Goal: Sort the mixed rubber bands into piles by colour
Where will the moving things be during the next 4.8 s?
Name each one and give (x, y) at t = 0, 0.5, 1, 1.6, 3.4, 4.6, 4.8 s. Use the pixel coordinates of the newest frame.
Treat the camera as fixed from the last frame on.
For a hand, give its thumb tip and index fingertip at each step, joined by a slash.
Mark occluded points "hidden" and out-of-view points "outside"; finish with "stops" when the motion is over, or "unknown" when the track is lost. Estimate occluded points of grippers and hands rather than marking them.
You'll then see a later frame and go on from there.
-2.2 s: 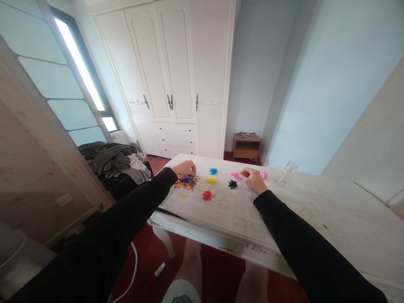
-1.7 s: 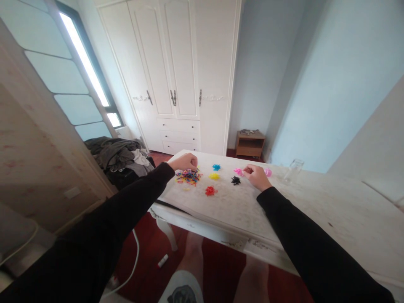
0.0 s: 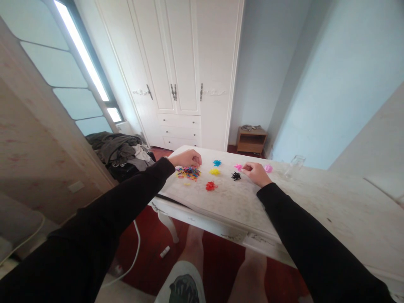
pink rubber band: hidden hidden hidden hidden (202, 163) (233, 164) (234, 164)
left hand: (198, 167)/(199, 166) (187, 157)/(189, 156) (181, 159)/(184, 159) (177, 169)/(177, 168) (201, 165)/(198, 165) (232, 164)/(230, 166) (232, 164)/(230, 166)
right hand: (241, 170)/(244, 172) (242, 170)/(244, 173) (241, 171)/(243, 173) (242, 171)/(243, 174) (241, 172)/(241, 174) (234, 165)/(235, 167) (235, 165)/(236, 167)

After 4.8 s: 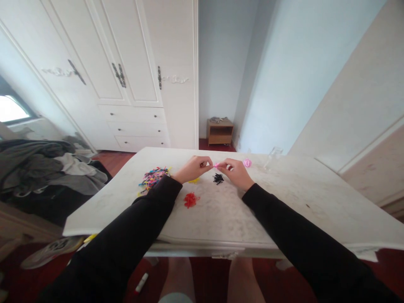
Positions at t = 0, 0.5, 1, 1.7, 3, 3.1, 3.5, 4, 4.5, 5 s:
left hand: (212, 166)/(211, 168) (214, 168)/(213, 168) (214, 168)/(212, 169) (214, 167)/(212, 169) (214, 167)/(212, 169) (214, 167)/(212, 170) (202, 159)/(201, 162) (203, 156)/(210, 156) (210, 169)/(219, 160) (214, 173)/(222, 163)
right hand: (217, 167)/(217, 168) (216, 168)/(218, 169) (217, 168)/(218, 169) (218, 168)/(218, 170) (218, 168)/(219, 170) (218, 168)/(219, 170) (229, 159)/(230, 162) (226, 165)/(226, 165) (220, 162)/(219, 162) (213, 170)/(213, 170)

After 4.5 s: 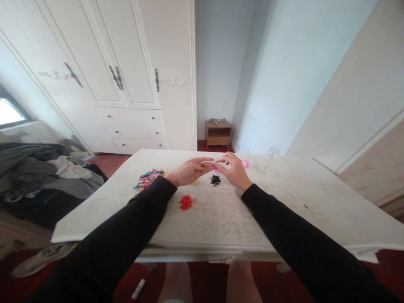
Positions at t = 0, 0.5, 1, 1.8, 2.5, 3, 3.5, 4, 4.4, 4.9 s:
left hand: (206, 171)/(215, 161) (211, 175)/(219, 164) (207, 164)/(210, 164) (213, 168)/(210, 171) (213, 168)/(211, 171) (213, 167)/(210, 171) (211, 165)/(208, 170) (199, 158)/(197, 162) (202, 162)/(200, 165) (203, 164)/(201, 166)
right hand: (217, 163)/(215, 164) (210, 171)/(209, 172) (215, 166)/(215, 167) (214, 168)/(214, 168) (214, 168)/(216, 171) (215, 166)/(218, 172) (214, 166)/(217, 172) (224, 159)/(225, 165) (218, 163)/(221, 170) (218, 164)/(220, 170)

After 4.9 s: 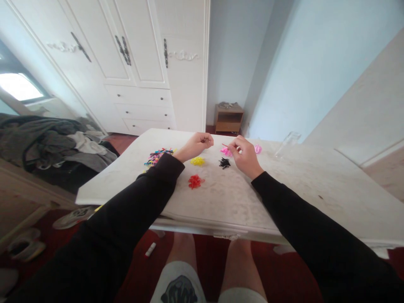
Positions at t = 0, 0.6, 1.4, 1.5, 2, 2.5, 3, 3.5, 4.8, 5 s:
red rubber band: (225, 146) (198, 176) hidden hidden hidden hidden hidden hidden hidden hidden
black rubber band: hidden (208, 144) (217, 150) (218, 151) (220, 151) (219, 150) (220, 150) (219, 148) (225, 157) (224, 159)
yellow rubber band: hidden (206, 143) (216, 153) (216, 153) (214, 150) hidden hidden hidden hidden hidden
left hand: (213, 146)/(211, 147) (209, 136)/(217, 138) (218, 156)/(227, 146) (219, 157)/(228, 147) (217, 152)/(223, 142) (218, 147)/(219, 148) (220, 149)/(218, 150) (218, 149)/(214, 149) (206, 137)/(206, 135) (205, 138)/(206, 135)
right hand: (230, 146)/(231, 153) (201, 176)/(201, 178) (217, 155)/(219, 156) (218, 155)/(220, 157) (222, 155)/(222, 157) (222, 154)/(223, 156) (222, 153)/(222, 155) (224, 150)/(225, 154) (228, 159)/(227, 160) (230, 159)/(226, 158)

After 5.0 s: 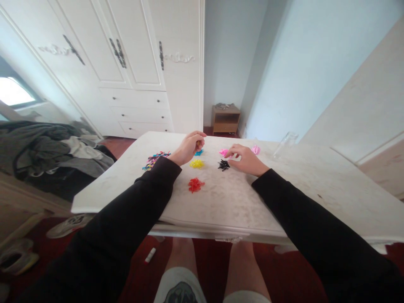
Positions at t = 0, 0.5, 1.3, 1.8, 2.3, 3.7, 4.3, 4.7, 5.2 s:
yellow rubber band: hidden hidden (210, 148) (218, 159) (218, 153) (194, 158) hidden hidden hidden
left hand: (204, 140)/(205, 137) (205, 142)/(207, 136) (214, 153)/(215, 142) (222, 166)/(229, 152) (217, 158)/(216, 155) (193, 157)/(194, 159) (195, 150)/(193, 152) (189, 132)/(188, 136) (164, 156)/(166, 155)
right hand: (229, 160)/(225, 160) (222, 171)/(219, 165) (225, 157)/(223, 155) (219, 159)/(217, 158) (223, 153)/(223, 155) (229, 151)/(226, 151) (227, 154)/(224, 154) (230, 152)/(226, 154) (230, 154)/(227, 156)

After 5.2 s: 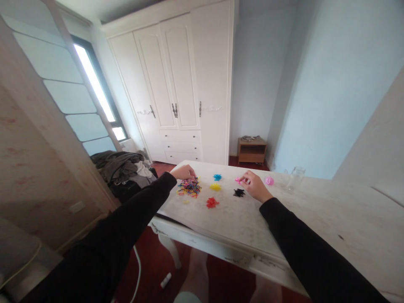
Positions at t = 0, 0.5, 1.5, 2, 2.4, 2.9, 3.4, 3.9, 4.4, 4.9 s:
left hand: (193, 179)/(195, 178) (192, 177)/(192, 177) (188, 178)/(184, 176) (189, 178)/(189, 177) (188, 178)/(189, 178) (188, 179)/(190, 177) (188, 178)/(189, 177) (189, 178)/(188, 176) (187, 175)/(186, 174) (198, 172)/(196, 169)

